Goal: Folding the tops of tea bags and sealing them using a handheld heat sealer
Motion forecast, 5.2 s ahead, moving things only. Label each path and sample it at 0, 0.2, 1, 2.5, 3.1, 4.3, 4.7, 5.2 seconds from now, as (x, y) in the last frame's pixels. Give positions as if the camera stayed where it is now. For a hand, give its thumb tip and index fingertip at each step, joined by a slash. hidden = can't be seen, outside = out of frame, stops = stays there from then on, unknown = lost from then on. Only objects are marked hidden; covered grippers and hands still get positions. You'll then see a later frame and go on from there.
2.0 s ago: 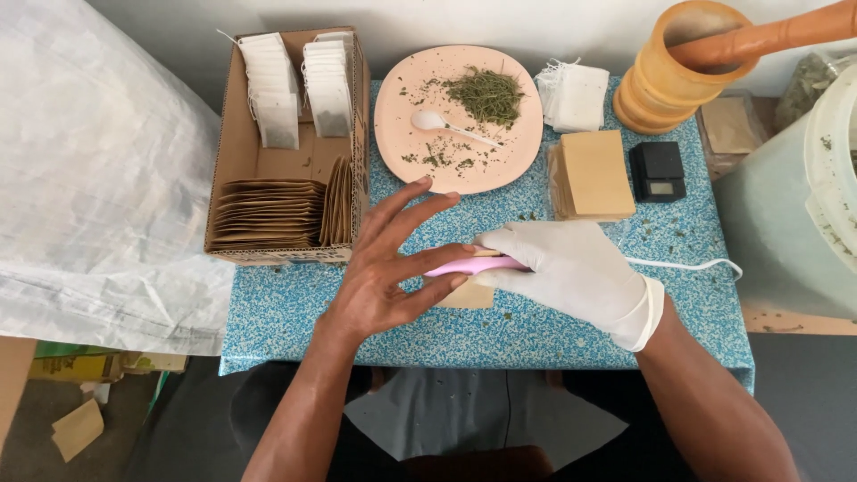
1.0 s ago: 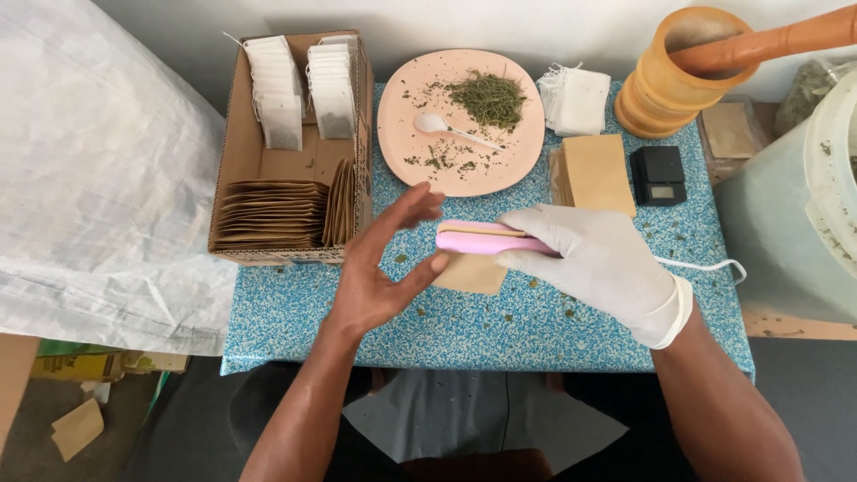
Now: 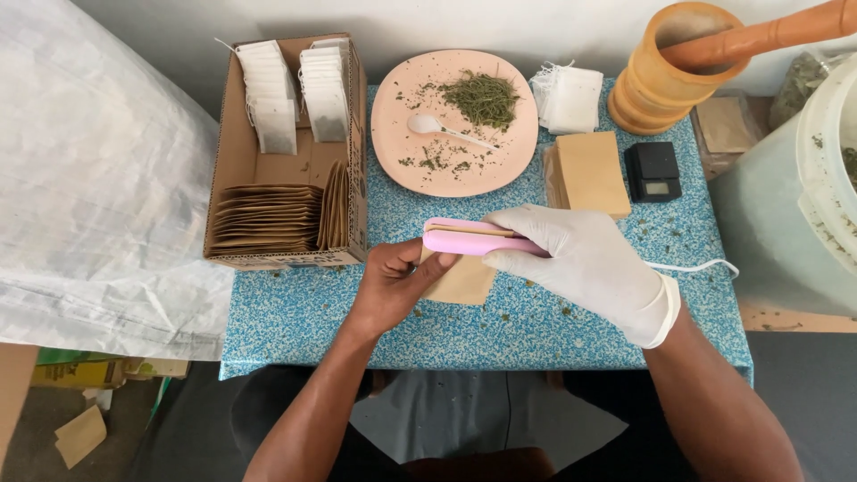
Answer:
left hand: (447, 258)/(457, 264) (447, 258)/(457, 265) (454, 257)/(463, 226) (436, 218)/(447, 229) (437, 227)/(446, 232) (455, 242)/(463, 236) (458, 247)/(465, 234) (460, 247)/(463, 231)
right hand: (496, 256)/(482, 227) (494, 256)/(480, 227) (485, 259)/(472, 233) (492, 251)/(468, 215) (491, 252)/(468, 221) (478, 253)/(438, 214) (480, 269)/(463, 184) (481, 249)/(479, 230)

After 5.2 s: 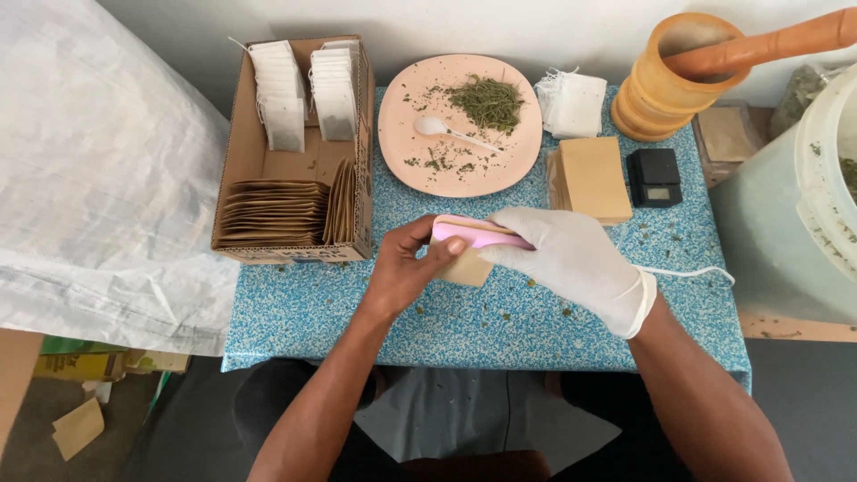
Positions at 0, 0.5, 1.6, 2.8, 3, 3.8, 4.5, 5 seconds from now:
pink handheld heat sealer: (501, 238) (511, 224) (555, 202) (519, 249) (520, 250) (519, 257) stops
brown paper pouch: (465, 258) (470, 249) (427, 203) (429, 202) (430, 200) (460, 197) (475, 200) (483, 238)
left hand: (464, 244)/(468, 228) (444, 234)/(457, 241) (404, 199)/(397, 237) (398, 200)/(419, 200) (400, 192)/(426, 191) (431, 212)/(456, 207) (459, 222)/(477, 233) (463, 243)/(471, 221)
right hand: (485, 246)/(483, 228) (499, 236)/(494, 228) (538, 215)/(546, 173) (499, 266)/(509, 226) (484, 248)/(501, 219) (497, 209)/(491, 204) (519, 193)/(515, 188) (509, 214)/(495, 220)

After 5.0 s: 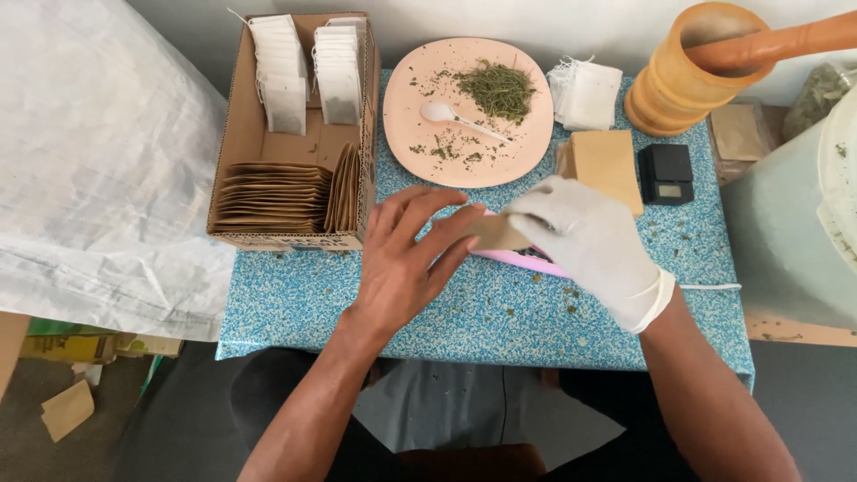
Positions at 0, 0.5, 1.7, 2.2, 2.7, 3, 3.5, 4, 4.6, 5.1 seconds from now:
brown paper pouch: (490, 232) (475, 245) (312, 117) (294, 131) (296, 151) (295, 161) (293, 164) (290, 167) stops
left hand: (470, 236)/(479, 213) (465, 239)/(470, 233) (288, 105)/(297, 92) (274, 117)/(281, 117) (278, 142)/(282, 138) (292, 153)/(290, 147) (307, 139)/(300, 167) (314, 143)/(293, 180) (290, 95)/(279, 106) (297, 114)/(274, 107)
right hand: (517, 207)/(502, 213) (491, 232)/(482, 229) (524, 205)/(513, 189) (521, 201)/(512, 184) (509, 199)/(497, 189) (503, 202)/(492, 190) (505, 204)/(494, 193) (502, 211)/(493, 199) stops

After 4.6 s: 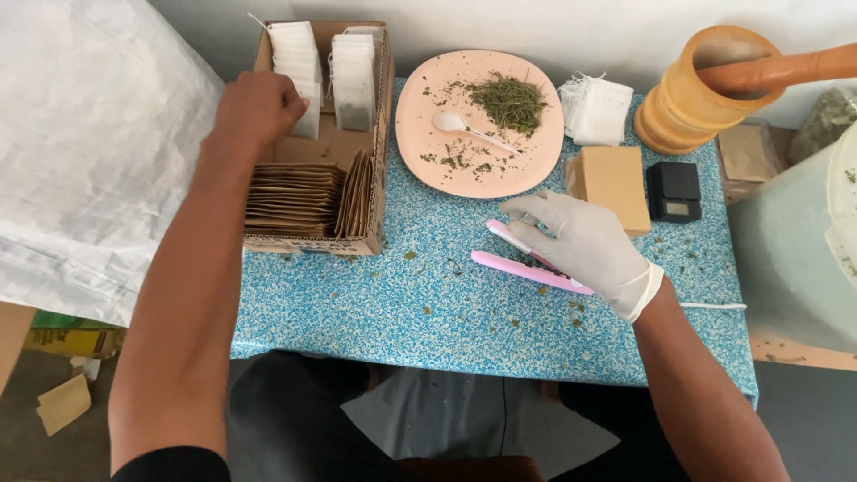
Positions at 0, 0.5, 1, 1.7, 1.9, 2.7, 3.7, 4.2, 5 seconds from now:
pink handheld heat sealer: (534, 262) (534, 262) (534, 262) (534, 262) (534, 262) (534, 262) (529, 261) (532, 259) (571, 257)
white filled tea bag: (303, 111) (306, 110) (298, 103) (515, 220) (507, 227) (513, 232) (459, 238) (463, 242) (499, 272)
left hand: (305, 101)/(293, 111) (310, 119)/(288, 112) (296, 93)/(291, 101) (495, 245)/(494, 233) (503, 245)/(496, 234) (490, 266)/(478, 241) (440, 245)/(444, 193) (443, 251)/(450, 201) (472, 276)/(485, 233)
right hand: (512, 225)/(504, 214) (507, 226)/(505, 211) (510, 218)/(506, 211) (477, 240)/(490, 202) (491, 228)/(492, 204) (523, 201)/(523, 195) (505, 275)/(528, 238) (515, 273)/(524, 240) (565, 276)/(548, 235)

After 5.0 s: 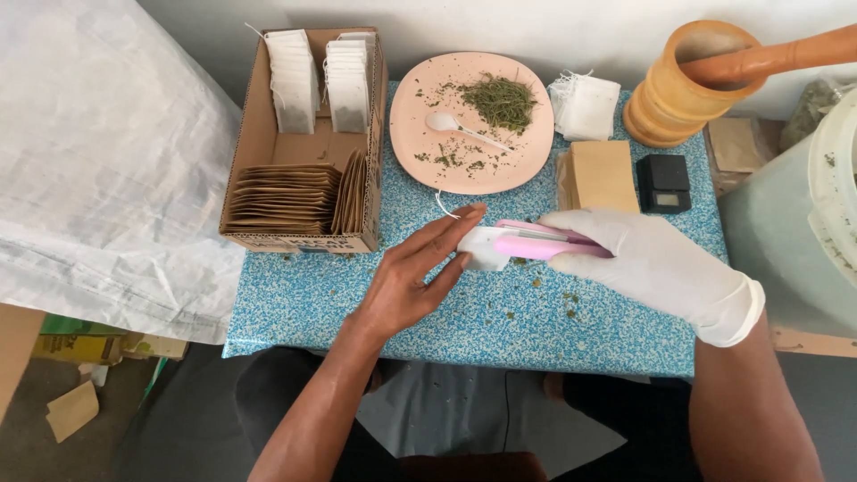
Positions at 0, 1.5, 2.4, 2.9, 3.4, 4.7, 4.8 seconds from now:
pink handheld heat sealer: (560, 242) (528, 246) (514, 259) (512, 259) (511, 256) (507, 253) (505, 251)
left hand: (464, 262)/(474, 218) (472, 265)/(482, 222) (478, 276)/(477, 234) (475, 274)/(474, 244) (470, 268)/(472, 245) (468, 266)/(469, 240) (468, 267)/(468, 239)
right hand: (554, 260)/(539, 223) (520, 258)/(507, 226) (502, 270)/(485, 245) (501, 271)/(480, 228) (507, 270)/(482, 243) (502, 266)/(477, 236) (504, 266)/(482, 224)

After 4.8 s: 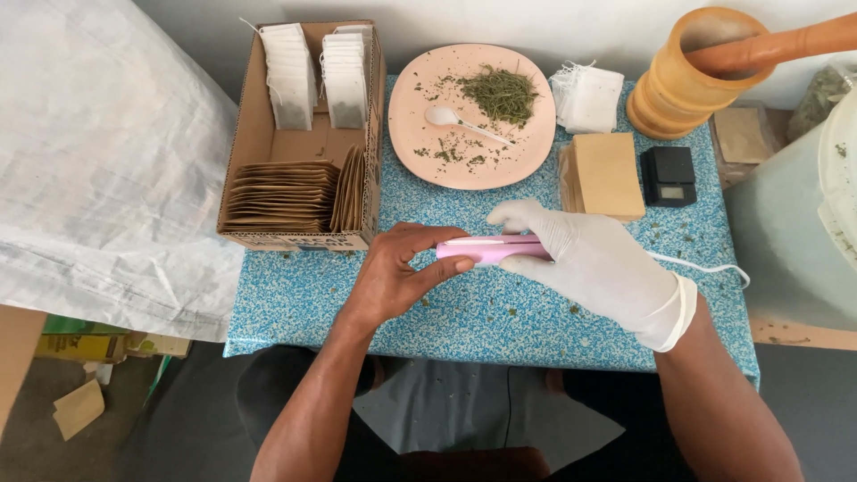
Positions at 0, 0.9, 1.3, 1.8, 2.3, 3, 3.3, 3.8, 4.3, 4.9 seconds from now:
left hand: (469, 265)/(469, 236) (464, 265)/(465, 234) (470, 270)/(471, 231) (466, 264)/(470, 214) (464, 262)/(468, 216) (461, 266)/(466, 232) stops
right hand: (506, 263)/(483, 221) (498, 261)/(473, 234) (498, 260)/(479, 230) (501, 257)/(483, 223) (501, 256)/(482, 222) (500, 259)/(479, 229) (491, 263)/(462, 233) (496, 261)/(455, 235) (491, 264)/(452, 233) (487, 263)/(455, 227)

